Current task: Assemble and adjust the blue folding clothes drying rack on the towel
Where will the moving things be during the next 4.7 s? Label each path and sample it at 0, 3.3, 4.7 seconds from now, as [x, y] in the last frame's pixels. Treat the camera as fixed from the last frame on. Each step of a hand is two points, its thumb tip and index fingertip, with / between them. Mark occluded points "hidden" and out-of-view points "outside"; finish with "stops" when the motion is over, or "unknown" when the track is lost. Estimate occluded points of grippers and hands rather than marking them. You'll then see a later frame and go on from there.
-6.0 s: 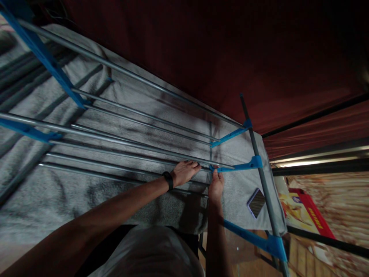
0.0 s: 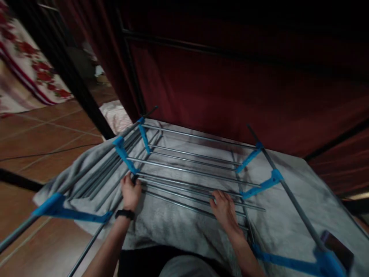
silver metal rod: [190, 193] [181, 188] [179, 180]
left hand: [138, 180]/[133, 174] [122, 190]/[119, 185] [132, 175]/[130, 174]
right hand: [212, 198]/[209, 196] [223, 190]/[224, 185] [213, 188]/[209, 183]

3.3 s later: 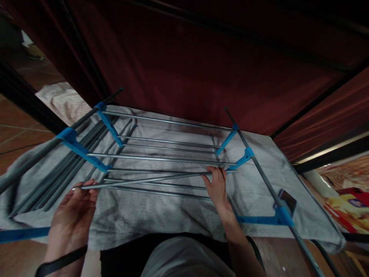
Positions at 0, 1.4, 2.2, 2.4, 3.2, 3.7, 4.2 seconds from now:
drying rack frame with blue brackets: [167, 158] [167, 158] [167, 158] [164, 163] [163, 162] [157, 160] [157, 160]
silver metal rod: [161, 178] [160, 171] [167, 170] stops
left hand: [88, 191]/[84, 186] [102, 172]/[97, 172] [96, 167]/[95, 166] [78, 161]/[96, 161] [72, 155]/[97, 162] [79, 153]/[96, 165] [82, 151]/[96, 162]
right hand: [204, 174]/[205, 169] [195, 174]/[191, 169] [173, 171]/[160, 167] [168, 172]/[160, 167] [131, 174]/[126, 165] [112, 167]/[101, 161] [101, 169]/[103, 164]

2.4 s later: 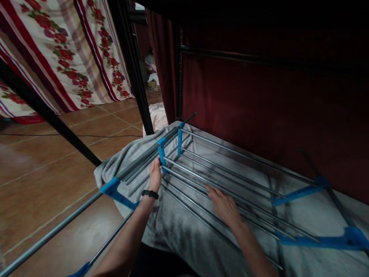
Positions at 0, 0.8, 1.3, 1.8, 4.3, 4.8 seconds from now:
drying rack frame with blue brackets: [219, 189] [218, 187] [212, 183] [211, 182] [216, 189] [218, 182]
right hand: [213, 196]/[205, 187] [183, 183]/[181, 173] [172, 171]/[166, 162] [165, 169]/[166, 165] [165, 170]/[166, 167] [219, 199]/[219, 193]

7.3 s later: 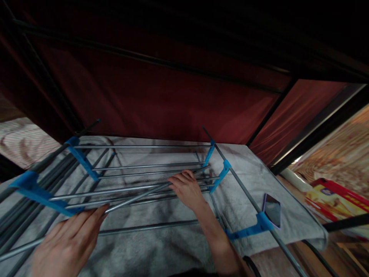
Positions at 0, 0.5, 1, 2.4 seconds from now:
silver metal rod: [135, 199] [143, 173] [149, 170] [150, 162]
right hand: [169, 187]/[167, 183] [179, 166]/[175, 164] [179, 165]/[175, 162] [169, 161]/[163, 159]

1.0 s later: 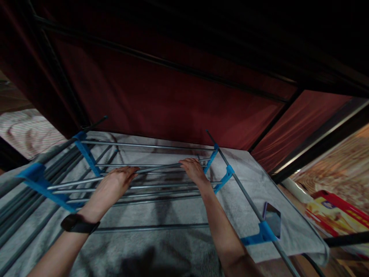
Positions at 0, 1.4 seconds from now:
silver metal rod: [151, 170] [153, 161]
left hand: [136, 174]/[139, 171] [101, 159]/[104, 154]
right hand: [181, 167]/[177, 164] [171, 162]/[165, 160]

